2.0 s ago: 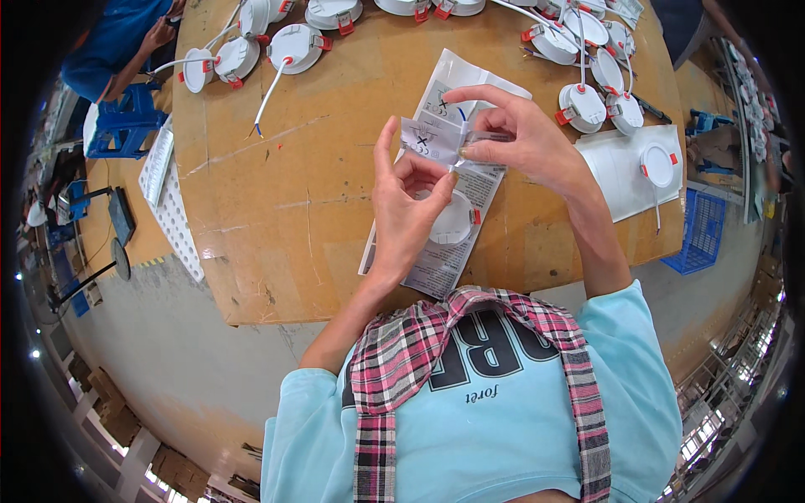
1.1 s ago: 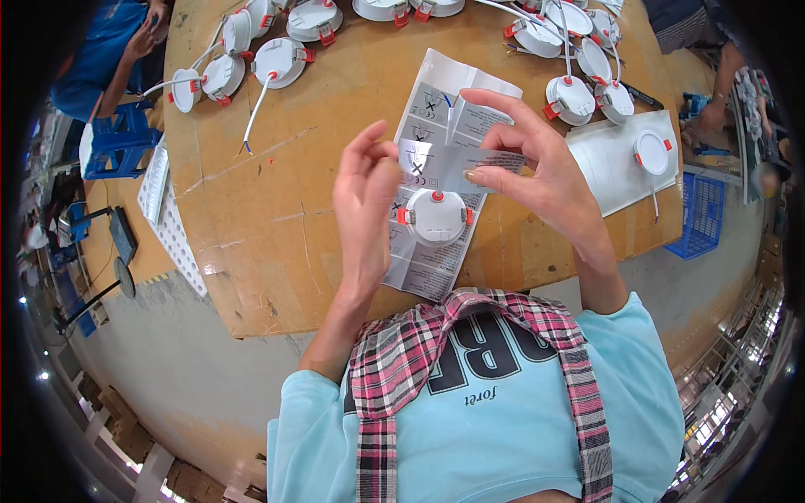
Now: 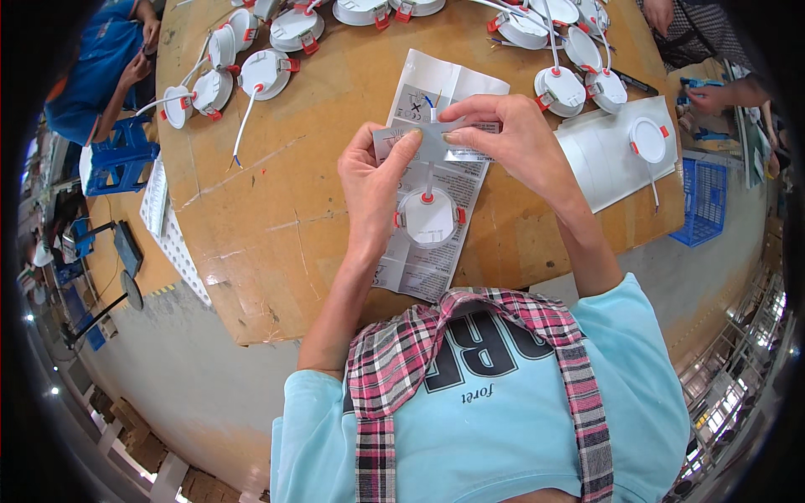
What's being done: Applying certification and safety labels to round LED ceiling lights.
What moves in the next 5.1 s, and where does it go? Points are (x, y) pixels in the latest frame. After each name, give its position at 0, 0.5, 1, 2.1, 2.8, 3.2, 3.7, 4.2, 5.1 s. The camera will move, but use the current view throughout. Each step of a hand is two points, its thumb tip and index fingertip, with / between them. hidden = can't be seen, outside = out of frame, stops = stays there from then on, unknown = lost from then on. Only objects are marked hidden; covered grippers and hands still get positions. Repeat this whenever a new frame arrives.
silver certification label: (433, 142) (434, 141) (434, 140) (416, 143) (428, 141) (424, 143) (417, 144) (420, 151) (427, 146)
left hand: (415, 134)/(406, 145) (416, 133)/(407, 143) (414, 132)/(406, 142) (421, 138)/(417, 136) (429, 140)/(430, 128) (413, 186)/(396, 168) (437, 189)/(430, 181) (439, 189)/(431, 182) (448, 193)/(438, 185)
right hand: (454, 137)/(448, 120) (456, 138)/(447, 122) (457, 137)/(448, 122) (458, 142)/(448, 138) (453, 145)/(458, 139) (457, 146)/(458, 138) (483, 131)/(485, 116) (462, 149)/(467, 137) (455, 151)/(459, 128)

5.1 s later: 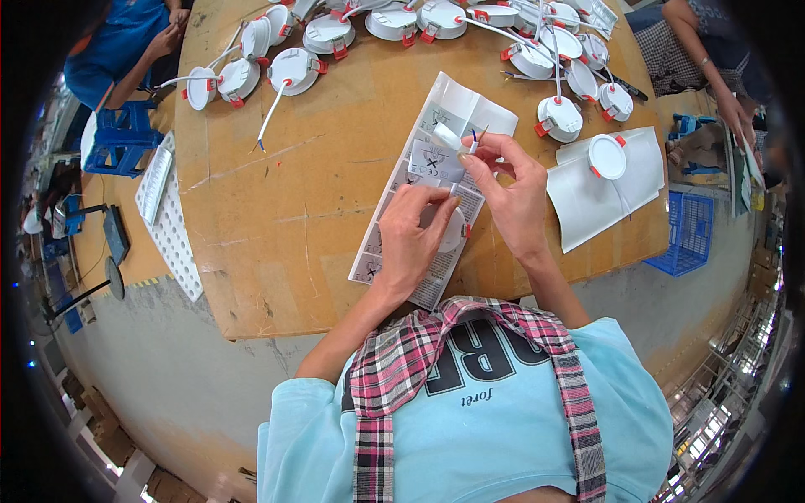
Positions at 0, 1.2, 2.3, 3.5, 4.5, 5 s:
round white LED light with red clips and cable: (444, 228) (436, 235) (429, 233) stops
silver certification label: (436, 158) (428, 172) (422, 168) (429, 166) (428, 159) (422, 165)
left hand: (453, 202)/(445, 194) (414, 173)/(412, 168) (404, 166)/(400, 162) (407, 166)/(406, 156) (399, 164)/(400, 161) (399, 163)/(399, 163)
right hand: (464, 163)/(469, 142) (456, 176)/(459, 163) (448, 171)/(452, 156) (417, 159)/(417, 146) (442, 138)/(449, 113) (439, 149)/(442, 146)

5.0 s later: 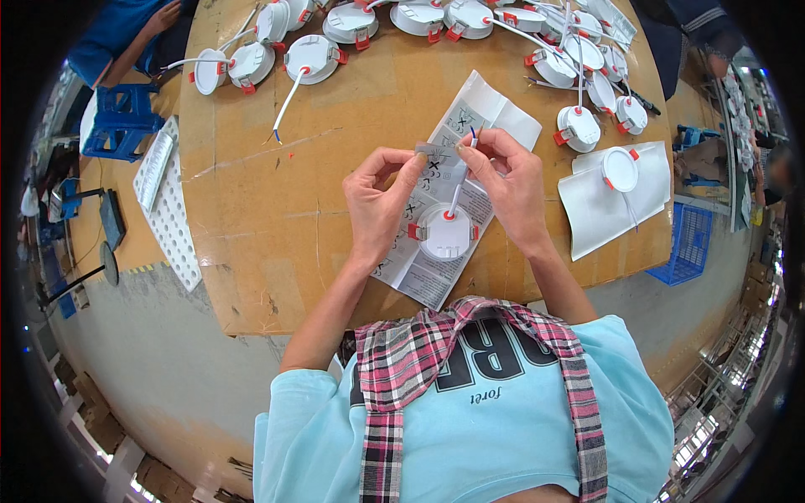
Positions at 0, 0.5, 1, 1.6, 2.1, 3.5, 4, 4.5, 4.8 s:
round white LED light with red clips and cable: (444, 233) (441, 232) (444, 227) (443, 223) (439, 227) (457, 242) (431, 234) (430, 241) (430, 241)
silver certification label: (440, 165) (438, 164) (437, 168) (438, 169) (435, 165) (451, 167) (430, 180) (451, 157) (451, 154)
left hand: (420, 162)/(419, 162) (414, 160)/(413, 161) (413, 166)/(417, 158) (408, 167)/(423, 161) (422, 156)/(422, 149) (437, 153)/(438, 159) stops
right hand: (462, 151)/(464, 148) (462, 152)/(465, 147) (440, 161)/(434, 146) (441, 161)/(443, 150) (450, 178)/(454, 171) (469, 217)/(471, 212) (465, 179)/(421, 164) (474, 178)/(439, 127) (476, 173)/(447, 126)

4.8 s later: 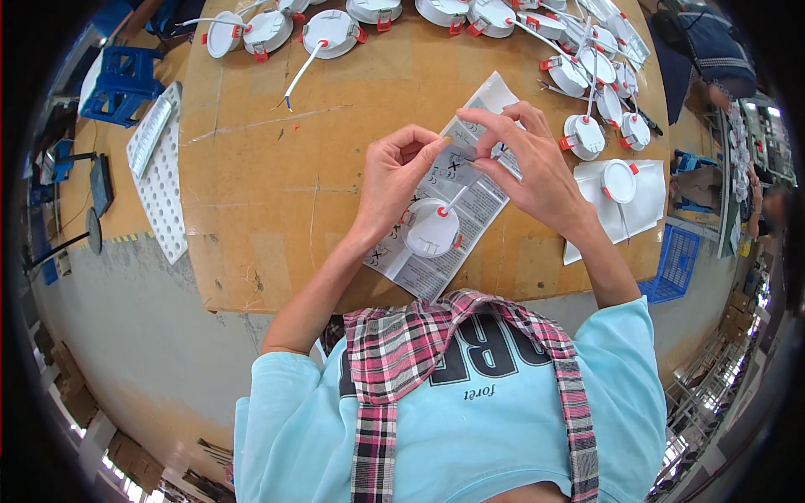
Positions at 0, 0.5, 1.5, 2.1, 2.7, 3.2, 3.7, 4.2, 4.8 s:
round white LED light with red clips and cable: (430, 228) (429, 225) (429, 226) (429, 226) (418, 217) stops
silver certification label: (460, 143) (457, 154) (457, 154) (456, 153) (449, 154) (439, 145) (430, 142) stops
left hand: (443, 142)/(446, 151) (439, 144)/(444, 148) (431, 135)/(441, 139) (445, 148)/(446, 148) (435, 141)/(438, 143) (417, 129)/(426, 130) (426, 133)/(420, 114) (414, 131)/(420, 132) (411, 128)/(417, 127)
right hand: (483, 165)/(463, 114) (481, 162)/(466, 125) (469, 162)/(464, 134) (466, 160)/(460, 130) (466, 164)/(455, 128) (469, 147)/(465, 119) (454, 151)/(457, 138) (457, 141)/(451, 141) (440, 150)/(442, 151)

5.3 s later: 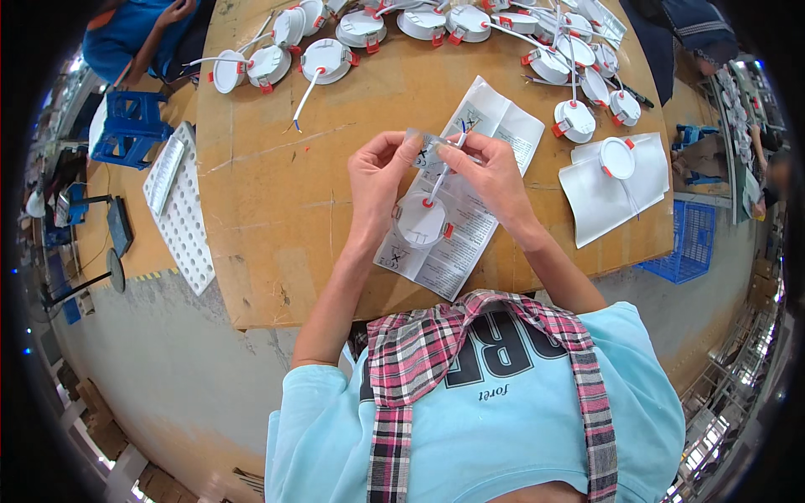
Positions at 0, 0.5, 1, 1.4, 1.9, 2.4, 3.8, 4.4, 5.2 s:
round white LED light with red clips and cable: (420, 219) (344, 198) (326, 209) (312, 218) (341, 272) (278, 207) (271, 207) stops
silver certification label: (426, 151) (329, 139) (287, 151) (268, 157) (327, 174) (239, 150) stops
backing sheet of silver labels: (458, 190) (458, 190) (458, 190) (458, 190) (458, 190) (458, 190) (482, 188) (477, 198) hidden
left hand: (411, 137)/(416, 138) (308, 138)/(313, 130) (353, 212)/(314, 185) (332, 225)/(296, 194) (331, 308)/(345, 226) (297, 208)/(262, 187) (331, 109)/(327, 96) (434, 125)/(409, 99) (245, 140)/(245, 131)
right hand: (441, 152)/(442, 160) (338, 138)/(341, 141) (299, 148)/(305, 155) (300, 156)/(296, 158) (322, 207)/(311, 159) (426, 181)/(429, 134) (461, 167)/(457, 157) (469, 136)/(465, 123) unknown

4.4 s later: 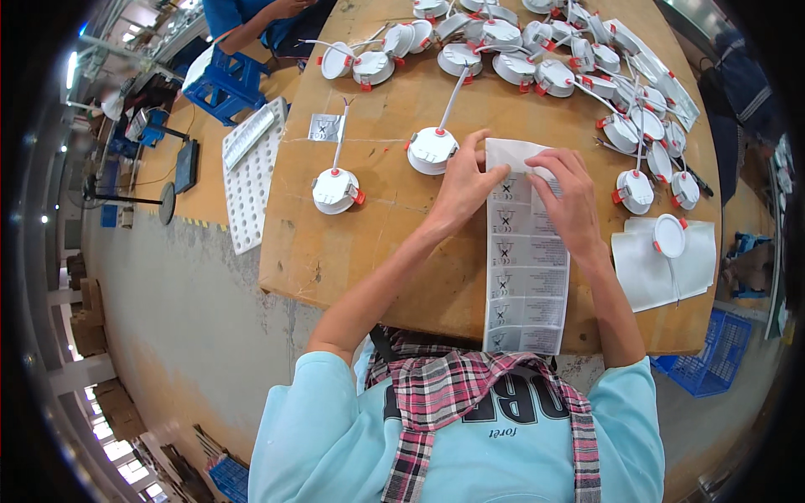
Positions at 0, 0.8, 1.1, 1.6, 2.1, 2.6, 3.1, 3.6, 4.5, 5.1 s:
backing sheet of silver labels: (527, 244) hidden hidden (525, 245) (529, 245) (524, 253) (525, 249) (525, 254) (531, 237) (525, 225)
silver certification label: (526, 189) hidden hidden (522, 190) (525, 190) (525, 190) (526, 192) (522, 192) (667, 182) (532, 184)
left hand: (505, 164)/(488, 135) (332, 124)/(335, 117) (334, 124)/(337, 121) (341, 121)/(344, 123) (369, 110)/(383, 114) (501, 155)/(494, 163) (504, 158)/(491, 135) (502, 160)/(491, 136) (490, 154)/(496, 134) (522, 210)/(494, 163)

